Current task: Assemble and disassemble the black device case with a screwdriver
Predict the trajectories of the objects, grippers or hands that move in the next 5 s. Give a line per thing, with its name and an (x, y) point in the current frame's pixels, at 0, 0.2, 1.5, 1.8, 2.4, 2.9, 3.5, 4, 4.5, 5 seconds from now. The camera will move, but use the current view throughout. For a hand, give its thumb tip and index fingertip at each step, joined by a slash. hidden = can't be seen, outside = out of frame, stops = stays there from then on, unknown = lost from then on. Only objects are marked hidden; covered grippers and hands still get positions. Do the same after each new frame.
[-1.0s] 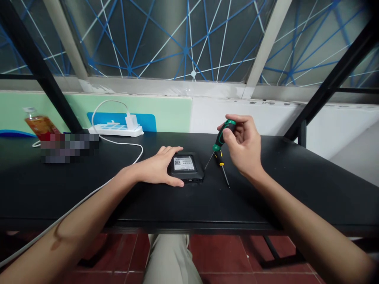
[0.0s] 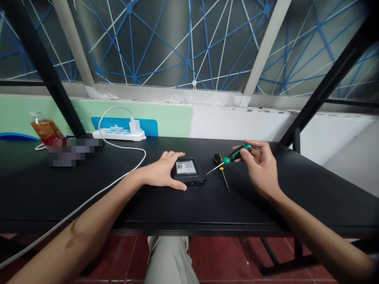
green-handled screwdriver: (229, 159) (230, 163) (236, 157) (234, 157) (234, 157) (236, 163) (231, 154) (245, 166) (244, 170) (245, 171)
left hand: (187, 190)/(185, 154) (187, 191)/(186, 154) (183, 195)/(189, 158) (183, 197)/(191, 160) (185, 197)/(191, 159) (183, 196)/(190, 159) (183, 197)/(191, 159) (184, 196)/(189, 158) (191, 195)/(191, 156) (192, 196)/(191, 158)
right hand: (240, 149)/(246, 143) (243, 155)/(248, 151) (250, 149)/(252, 140) (245, 150)/(249, 139) (242, 150)/(250, 138) (247, 159)/(252, 153) (237, 148)/(242, 137) (258, 168)/(268, 169) (243, 175)/(254, 177) (191, 154)/(197, 157)

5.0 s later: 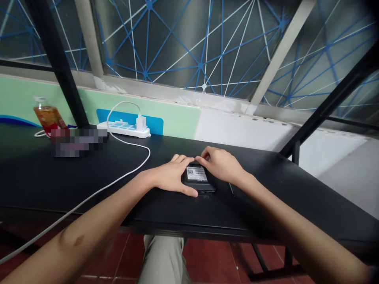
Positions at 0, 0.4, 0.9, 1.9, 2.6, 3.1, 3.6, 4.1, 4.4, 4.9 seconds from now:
black device case cover: (198, 177) (198, 177) (200, 180) (195, 175) (193, 175) (193, 175) (195, 174) (194, 173) (194, 167) (192, 163)
left hand: (199, 198)/(197, 160) (199, 197)/(196, 159) (196, 202)/(198, 159) (192, 197)/(194, 160) (190, 199)/(192, 160) (190, 197)/(196, 159) (191, 195)/(198, 155) (191, 191)/(194, 155) (192, 184)/(192, 150) (190, 179)/(188, 145)
right hand: (198, 157)/(203, 160) (198, 156)/(204, 165) (198, 152)/(204, 168) (199, 152)/(201, 162) (196, 157)/(196, 161) (195, 159)/(195, 161) (198, 151)/(199, 163) (200, 149)/(195, 161) (201, 149)/(195, 154) (198, 181)/(193, 147)

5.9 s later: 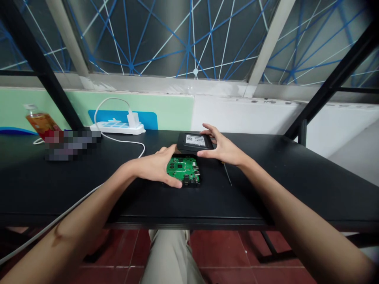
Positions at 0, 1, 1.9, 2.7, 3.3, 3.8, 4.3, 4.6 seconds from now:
black device case cover: (194, 142) (193, 145) (192, 135) (190, 142) (190, 143) (191, 142) stops
case base with green circuit board: (183, 171) (169, 177) stops
left hand: (181, 187)/(183, 150) (192, 164)/(189, 130) (201, 155)/(190, 112) (193, 158)/(187, 122) (190, 156)/(186, 126) (190, 152)/(185, 128) (190, 152)/(184, 137) (190, 151)/(185, 138)
right hand: (199, 155)/(203, 125) (195, 163)/(199, 124) (192, 168)/(200, 119) (191, 163)/(202, 126) (189, 163)/(203, 128) (190, 159)/(206, 129) (191, 157)/(208, 128) (191, 156)/(209, 127)

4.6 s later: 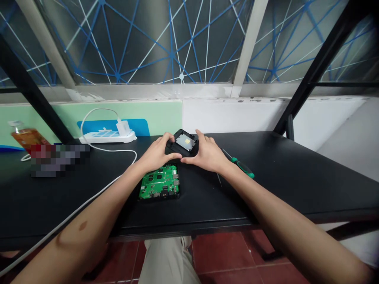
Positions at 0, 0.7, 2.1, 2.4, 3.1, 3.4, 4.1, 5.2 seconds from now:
black and yellow screwdriver: (219, 179) (219, 179) (219, 179) (219, 179) (219, 179) (219, 179) (212, 162) (188, 140)
black device case cover: (183, 144) (183, 145) (175, 164) (177, 169) (178, 173) (179, 175) stops
left hand: (180, 155)/(174, 143) (181, 155)/(174, 142) (150, 169)/(156, 162) (171, 186)/(174, 154) (173, 195)/(173, 158) (173, 197)/(174, 158) (173, 198)/(174, 158) (176, 202)/(179, 161)
right hand: (182, 160)/(198, 130) (182, 160)/(198, 130) (184, 181)/(182, 144) (187, 190)/(181, 149) (187, 188)/(181, 148) (209, 132)/(212, 129) (205, 151)/(205, 144) (190, 136)/(194, 117)

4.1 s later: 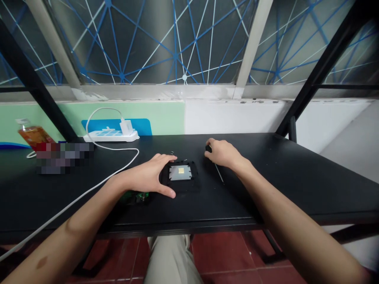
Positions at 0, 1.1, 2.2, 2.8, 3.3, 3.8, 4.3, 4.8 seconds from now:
black and yellow screwdriver: (214, 162) (192, 139) (185, 142) (185, 142) (185, 144) (182, 145) stops
right hand: (207, 151)/(207, 144) (193, 136)/(197, 117) (193, 135)/(198, 118) (194, 135)/(198, 118) (198, 133)/(200, 120) (197, 132)/(200, 116) (191, 136)/(197, 120) (197, 132)/(198, 119)

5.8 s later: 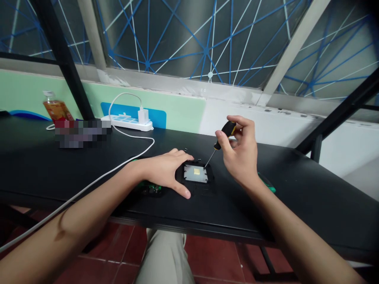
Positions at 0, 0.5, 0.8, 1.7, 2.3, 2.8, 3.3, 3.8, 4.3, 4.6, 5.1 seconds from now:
right hand: (217, 133)/(228, 117) (218, 133)/(227, 120) (232, 130)/(228, 119) (231, 131)/(230, 115) (230, 131)/(228, 117) (230, 130)/(229, 116) (229, 130)/(229, 114) (230, 131)/(228, 114) (231, 131)/(229, 114) (228, 132)/(230, 114) (221, 132)/(227, 113)

